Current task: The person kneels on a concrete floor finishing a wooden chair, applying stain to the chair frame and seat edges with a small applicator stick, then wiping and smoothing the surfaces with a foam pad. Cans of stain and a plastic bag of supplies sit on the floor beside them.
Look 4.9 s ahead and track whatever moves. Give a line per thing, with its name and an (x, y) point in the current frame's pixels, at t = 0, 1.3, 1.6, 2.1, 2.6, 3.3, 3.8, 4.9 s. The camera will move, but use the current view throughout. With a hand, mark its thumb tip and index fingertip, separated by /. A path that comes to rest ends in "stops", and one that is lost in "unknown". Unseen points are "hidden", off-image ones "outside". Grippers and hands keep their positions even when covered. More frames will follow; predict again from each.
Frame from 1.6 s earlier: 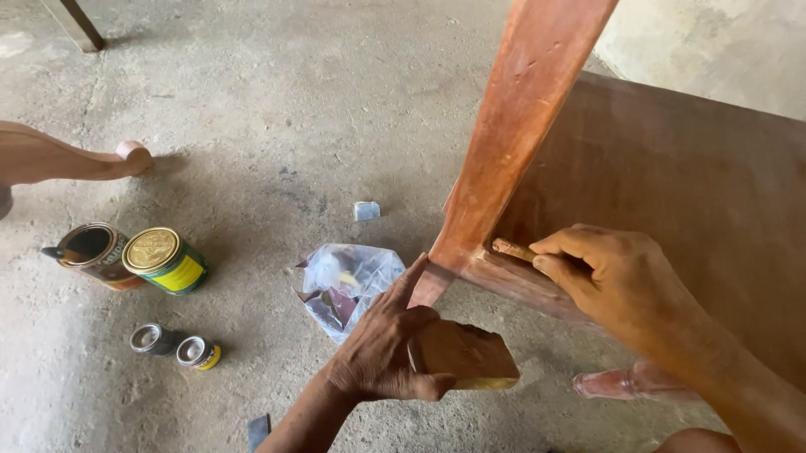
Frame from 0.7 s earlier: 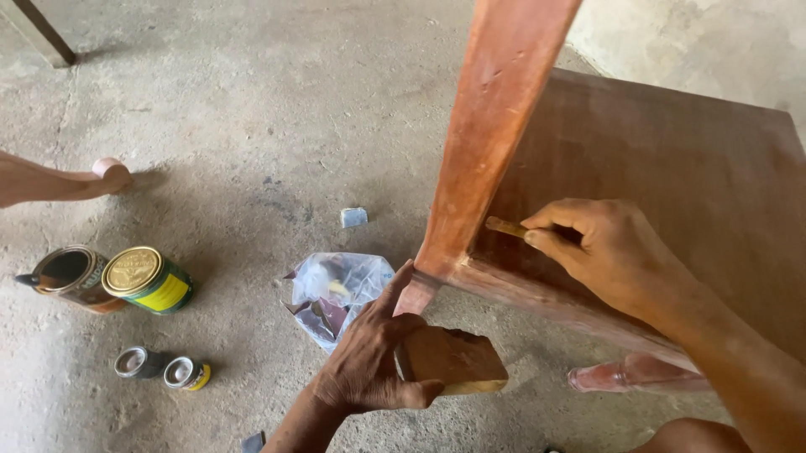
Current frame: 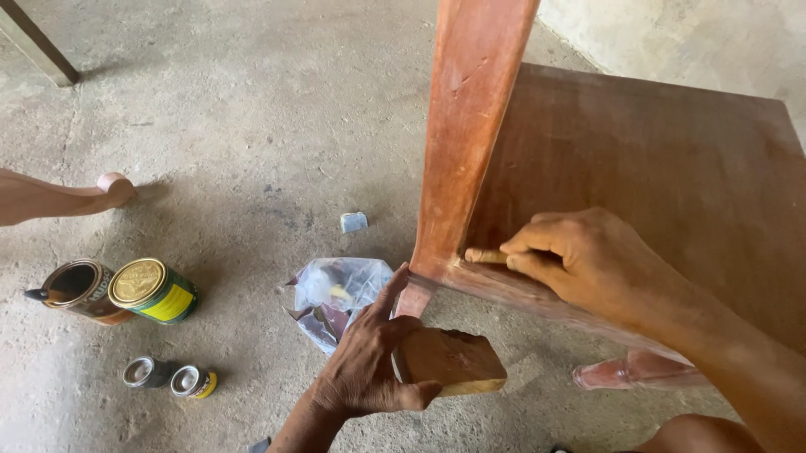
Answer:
thin wooden applicator stick: (494, 257) (597, 275) (519, 243) (504, 228) (503, 228) (498, 231) (509, 231) (502, 233)
small wooden block with putty: (452, 361) (382, 430) stops
left hand: (431, 384)/(418, 335) outside/(289, 434) (317, 443)/(287, 393) (493, 97)/(477, 18) (483, 108)/(463, 60) (483, 106)/(461, 59) (481, 108)/(461, 63) (485, 106)/(462, 67)
right hand: (510, 261)/(508, 251) (629, 286)/(618, 267) (536, 258)/(532, 246) (519, 233)/(525, 231) (515, 235)/(523, 234) (513, 238)/(524, 241) (517, 245)/(522, 241) (519, 240)/(516, 237)

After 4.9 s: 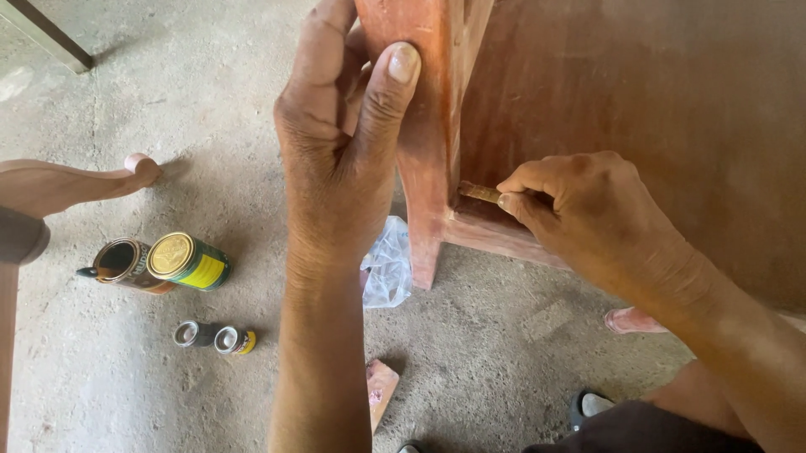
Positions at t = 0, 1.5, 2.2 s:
thin wooden applicator stick: (487, 194) (474, 220) (499, 190)
right hand: (505, 201)/(504, 197) (495, 217)/(500, 210) (513, 209)/(512, 204)

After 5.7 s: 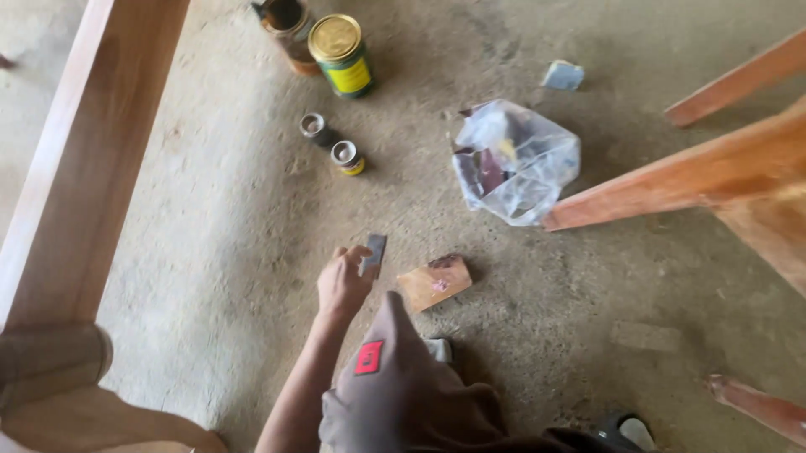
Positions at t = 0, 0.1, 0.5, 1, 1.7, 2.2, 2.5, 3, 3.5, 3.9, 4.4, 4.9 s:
thin wooden applicator stick: hidden (697, 395) (494, 299) (486, 313) stops
flat dark rectangular scraper: (374, 255) (374, 255) (380, 251) (386, 233) (738, 335) outside outside outside outside outside outside outside
left hand: (376, 269)/(367, 253) (383, 273)/(366, 255) (388, 272)/(366, 258) (388, 258)/(391, 264) (682, 269)/(634, 251) outside unknown

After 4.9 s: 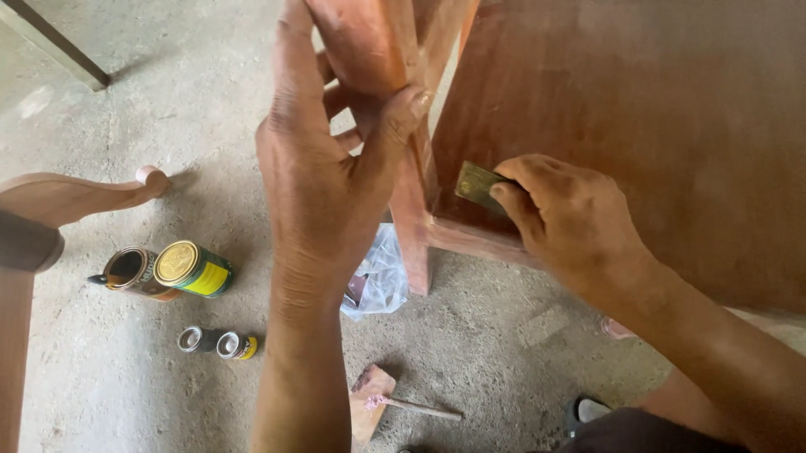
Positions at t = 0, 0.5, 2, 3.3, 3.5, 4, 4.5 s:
flat dark rectangular scraper: (485, 187) (468, 186) (479, 180) (475, 185) (474, 184) (460, 183) (454, 193)
left hand: (416, 90)/(307, 2) (413, 101)/(320, 8) (416, 96)/(367, 63) (404, 102)/(366, 70) (411, 99)/(370, 63) (417, 93)/(374, 70) (420, 90)/(370, 67)
right hand: (496, 188)/(504, 180) (479, 187)/(489, 177) (491, 182)/(503, 183) (488, 185)/(505, 193) (487, 181)/(498, 184) (475, 186)/(486, 180) (469, 198)/(477, 185)

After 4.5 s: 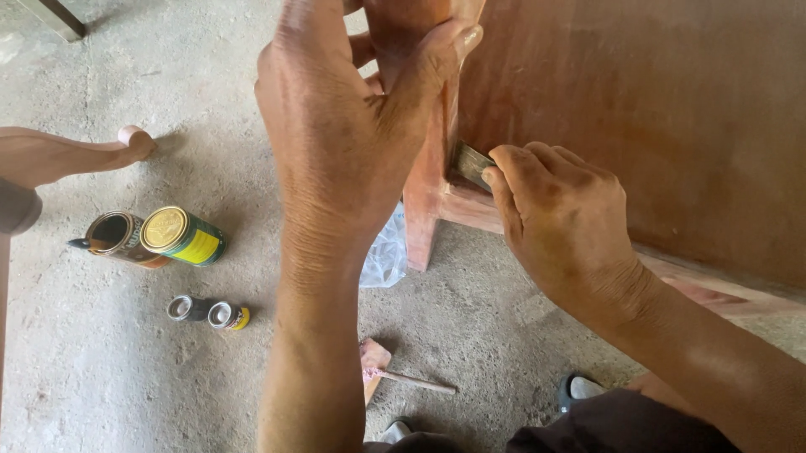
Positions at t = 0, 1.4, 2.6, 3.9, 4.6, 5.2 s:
flat dark rectangular scraper: (475, 165) (485, 164) (493, 206) (497, 200) (495, 201) (513, 197)
left hand: (460, 32)/outside (450, 42)/outside (471, 57)/outside (480, 53)/outside (476, 49)/outside (477, 48)/outside
right hand: (492, 171)/(501, 157) (498, 166)/(511, 163) (477, 241)/(488, 187) (485, 234)/(481, 176) (480, 233)/(484, 177) (504, 233)/(496, 176)

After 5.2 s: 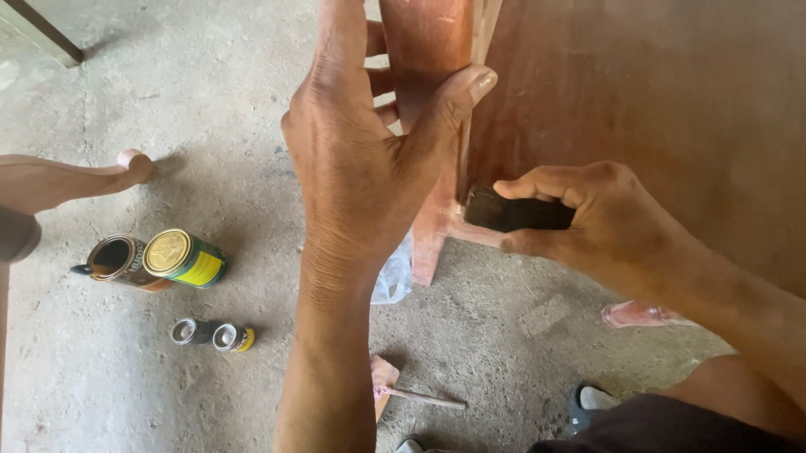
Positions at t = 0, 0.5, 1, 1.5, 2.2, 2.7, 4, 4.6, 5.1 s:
flat dark rectangular scraper: (514, 213) (501, 215) (502, 207) (625, 139) (606, 162) (607, 163) (496, 173) (486, 191) (497, 171)
left hand: (480, 79)/outside (480, 77)/outside (474, 80)/outside (451, 150)/(360, 72) (381, 223)/(358, 198) (501, 280)/(466, 168) (435, 66)/outside (438, 60)/outside (453, 47)/outside
right hand: (507, 247)/(497, 193) (487, 246)/(487, 188) (491, 241)/(488, 188) (627, 131)/(621, 108) (611, 160)/(597, 138) (614, 162)/(600, 135) (503, 179)/(514, 158) (496, 201)/(504, 177) (508, 180)/(517, 158)

